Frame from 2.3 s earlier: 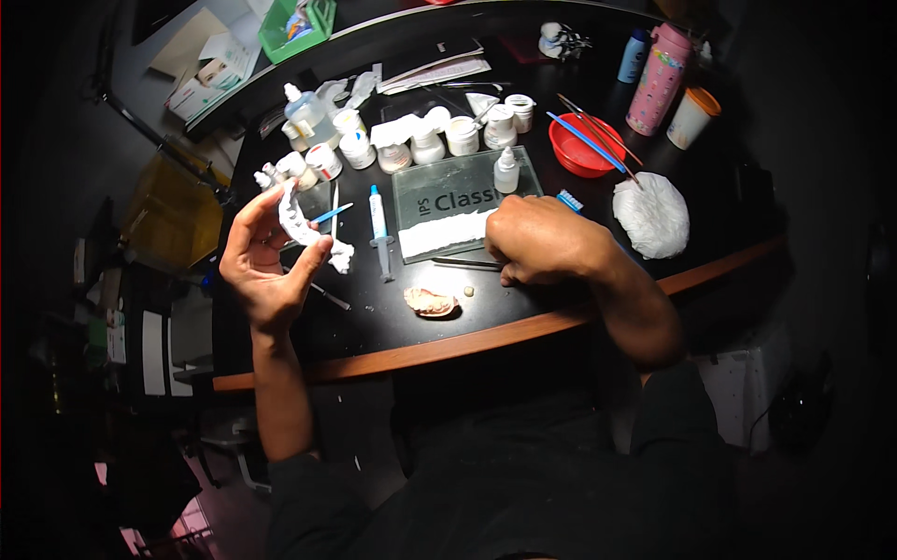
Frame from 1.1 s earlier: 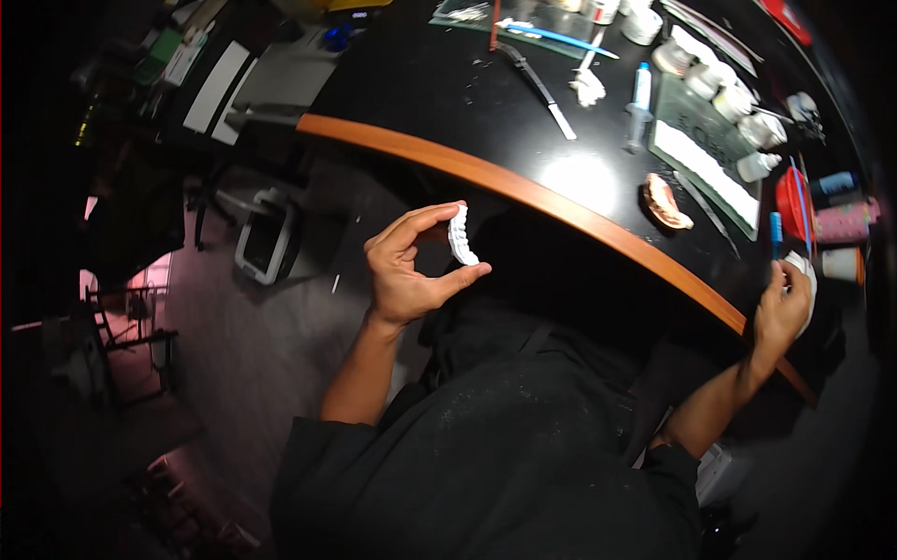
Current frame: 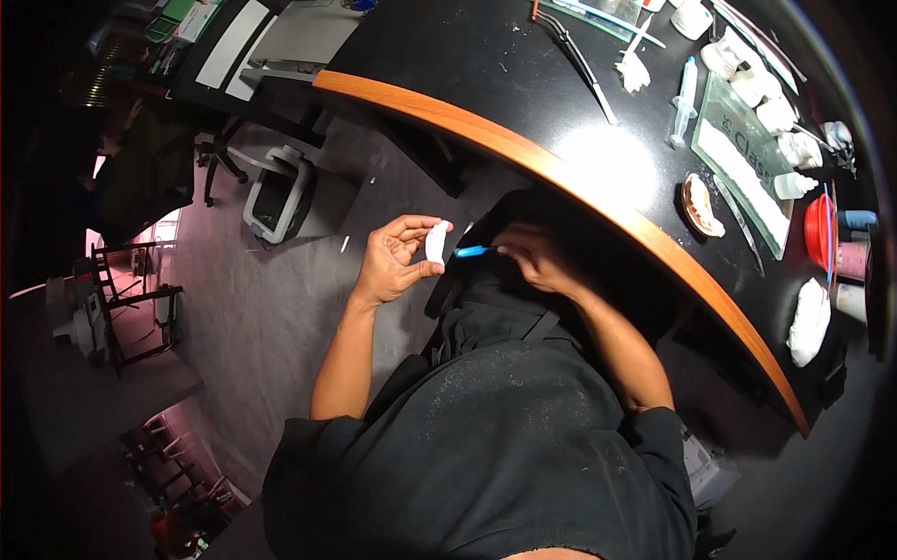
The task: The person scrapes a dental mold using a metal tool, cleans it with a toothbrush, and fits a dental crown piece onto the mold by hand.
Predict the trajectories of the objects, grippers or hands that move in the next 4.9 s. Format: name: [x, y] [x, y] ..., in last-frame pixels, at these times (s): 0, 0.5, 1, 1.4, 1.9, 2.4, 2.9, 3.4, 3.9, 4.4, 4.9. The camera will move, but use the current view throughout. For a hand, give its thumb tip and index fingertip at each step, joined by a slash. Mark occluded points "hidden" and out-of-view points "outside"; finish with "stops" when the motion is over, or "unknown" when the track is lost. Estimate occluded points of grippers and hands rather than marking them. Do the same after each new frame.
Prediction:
white plaster dental mold: [436, 244] [441, 245] [441, 245] [450, 247] [435, 247] [412, 243] [480, 209] [614, 204] [590, 218] [597, 220] [738, 107]
blue toothbrush: [484, 251] [486, 246] [472, 252] [465, 256] [490, 254] [488, 274] [784, 306] [782, 313] stops
left hand: [445, 268]/[438, 217] [447, 275]/[441, 219] [446, 278]/[442, 219] [452, 280]/[448, 224] [444, 277]/[438, 220] [419, 273]/[408, 209] [494, 268]/[469, 152] [607, 257]/[623, 153] [586, 272]/[598, 167] [592, 275]/[606, 158] [720, 139]/[758, 90]
right hand: [495, 244]/[492, 242] [497, 248]/[494, 244] [489, 251]/[483, 248] [483, 256]/[480, 251] [499, 253]/[498, 253] [507, 280]/[507, 277] [781, 317]/[785, 315] [682, 550]/[695, 540] [721, 553]/[699, 543] [762, 494]/[751, 492] [731, 240]/[732, 224]

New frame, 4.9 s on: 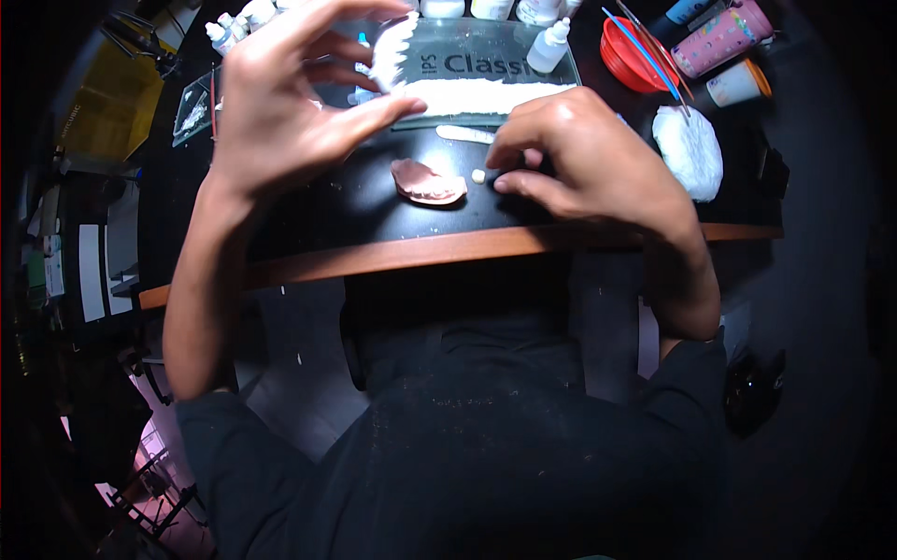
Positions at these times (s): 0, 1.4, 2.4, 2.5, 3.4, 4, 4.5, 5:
white plaster dental mold: [391, 53] [438, 83] [437, 83] [437, 82] [430, 92] [446, 91] [433, 91] [427, 96]
small ivory dental crown: [478, 175] [457, 97] hidden hidden hidden hidden hidden hidden
left hand: [402, 102]/[398, 13] [459, 128]/[421, 53] [458, 122]/[409, 58] [459, 122]/[406, 59] [455, 122]/[412, 54] [448, 113]/[436, 75] [435, 108]/[426, 81] [431, 112]/[427, 81]
right hand: [506, 174]/[499, 155] [459, 110]/[450, 94] [462, 104]/[457, 98] [463, 103]/[457, 96] [462, 100]/[453, 83] [468, 94]/[460, 70] [446, 97]/[436, 76] [443, 102]/[433, 83]

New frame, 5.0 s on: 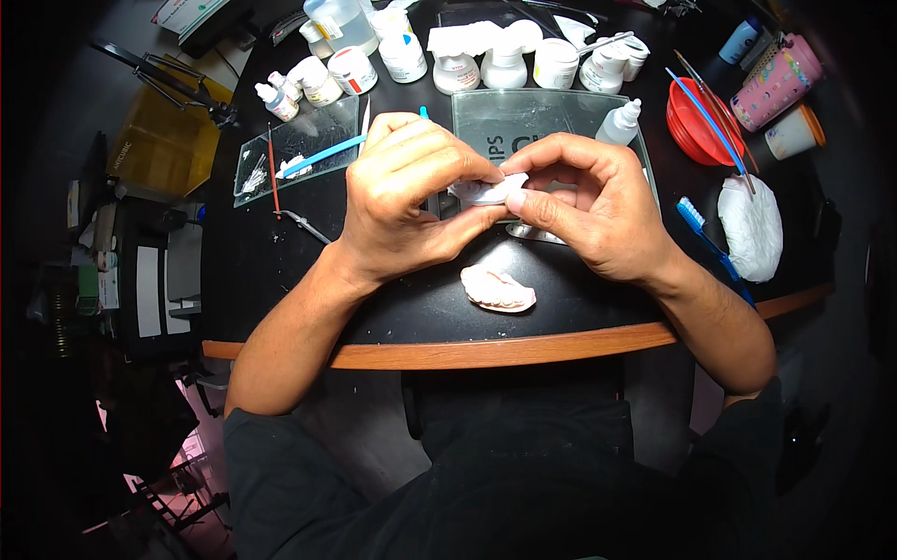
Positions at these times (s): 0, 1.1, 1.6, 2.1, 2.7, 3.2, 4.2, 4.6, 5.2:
white plaster dental mold: [491, 190] [492, 184] [491, 190] [490, 187] [493, 192] [493, 188] [487, 185] [486, 156] [499, 144]
left hand: [495, 205]/[489, 177] [497, 199]/[487, 173] [497, 206]/[483, 181] [494, 202]/[481, 178] [495, 208]/[488, 178] [498, 205]/[487, 174] [504, 207]/[484, 168] [504, 192]/[455, 121] [494, 189]/[495, 101]
right hand: [507, 199]/[496, 174] [505, 193]/[501, 172] [507, 198]/[505, 163] [504, 198]/[505, 162] [504, 202]/[506, 171] [507, 196]/[504, 171] [511, 200]/[505, 169] [516, 194]/[507, 164] [523, 181]/[515, 165]

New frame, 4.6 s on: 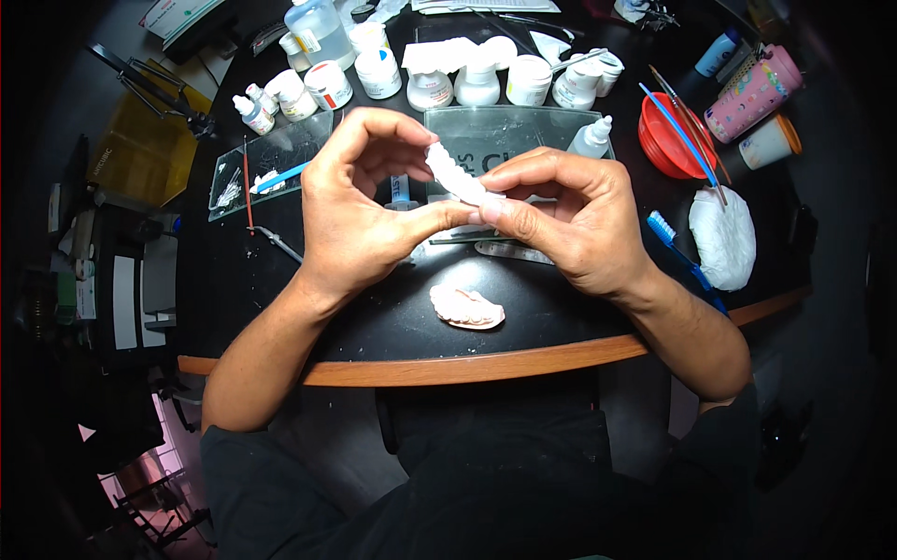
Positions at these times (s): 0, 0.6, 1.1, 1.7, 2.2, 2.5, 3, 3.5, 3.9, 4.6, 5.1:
white plaster dental mold: [455, 176] [469, 164] [468, 174] [471, 181] [467, 184] [466, 185] [470, 190] [472, 190] [471, 192] stops
left hand: [473, 211]/[426, 141] [464, 209]/[465, 121] [465, 223]/[469, 131] [473, 225]/[479, 140] [469, 228]/[472, 139] [466, 225]/[470, 140] [472, 231]/[473, 148] [474, 233]/[476, 150] [475, 232]/[473, 150] stops
right hand: [485, 214]/[476, 184] [492, 200]/[484, 185] [484, 209]/[480, 194] [486, 207]/[483, 198] [495, 212]/[484, 199] [496, 215]/[482, 200] [489, 216]/[486, 207] [490, 213]/[490, 206] [492, 216]/[486, 207] stops

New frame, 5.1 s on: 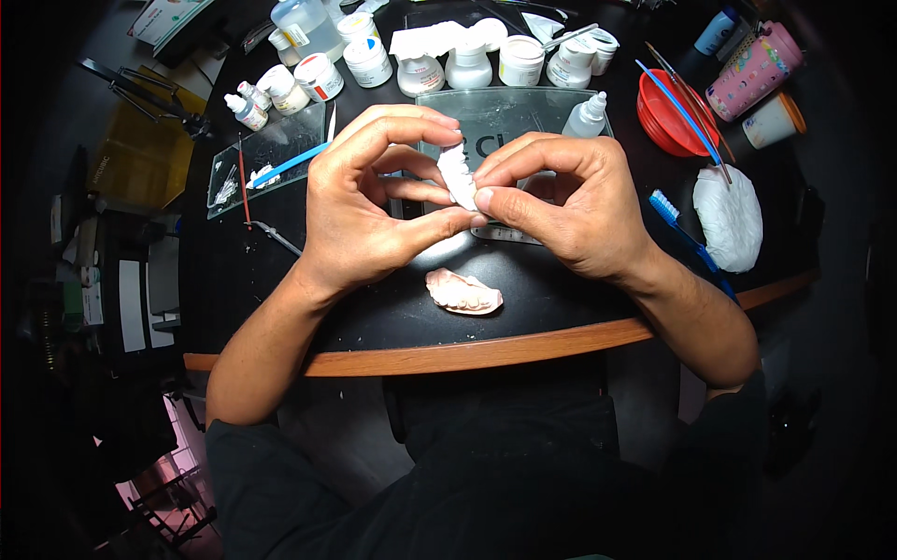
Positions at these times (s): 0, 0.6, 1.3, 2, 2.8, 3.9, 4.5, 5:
white plaster dental mold: [457, 176] [434, 145] [435, 150] [429, 140] [442, 160] [441, 168] stops
small ivory dental crown: [474, 192] [490, 234] [506, 278] stops
metal scalpel: [516, 234] [516, 234] [546, 246] [539, 160] [580, 206] [587, 210] [584, 231] [579, 237]
left hand: [467, 213]/[459, 133] [455, 180]/[431, 102] [447, 181]/[414, 101] [452, 168]/[404, 95] [470, 192]/[423, 113] [467, 200]/[420, 126] [469, 201]/[423, 128] [470, 196]/[427, 129]
right hand: [480, 196]/[473, 189] [531, 273]/[530, 265] [584, 246]/[590, 238] [550, 203]/[563, 194] [508, 194]/[511, 174] [506, 191]/[511, 174] [501, 206]/[527, 191] [507, 204]/[529, 200]

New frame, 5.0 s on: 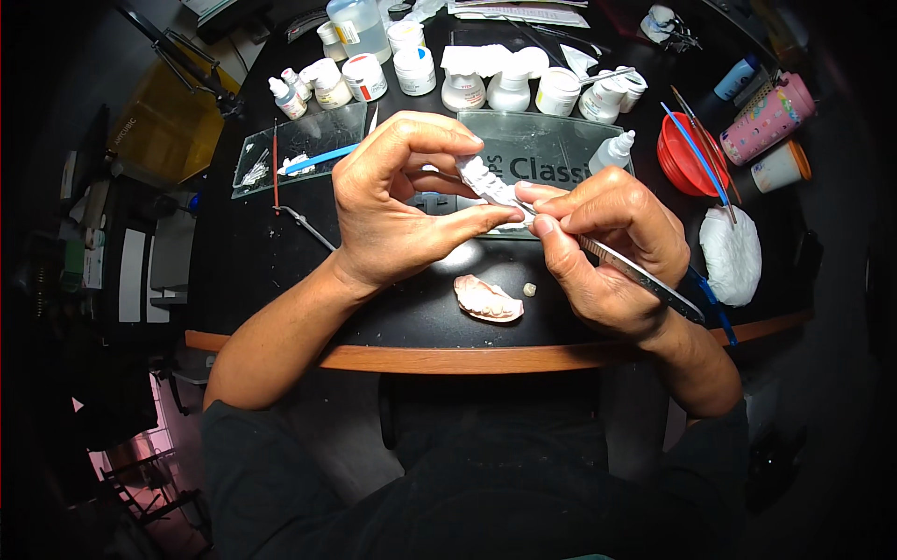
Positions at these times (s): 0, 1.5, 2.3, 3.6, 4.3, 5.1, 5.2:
metal scalpel: [607, 255] [606, 273] [610, 280] [606, 285] stops
left hand: [505, 211]/[477, 143] [499, 219]/[478, 144] [494, 221]/[485, 148] [500, 236]/[485, 155] [495, 234]/[495, 156] [499, 238]/[476, 161] [498, 238]/[476, 158]
right hand: [540, 221]/[563, 219] [539, 227]/[565, 239] [541, 237]/[570, 247] [538, 239]/[562, 246] [538, 245]/[568, 252] [531, 244]/[568, 249] [530, 246]/[566, 251]

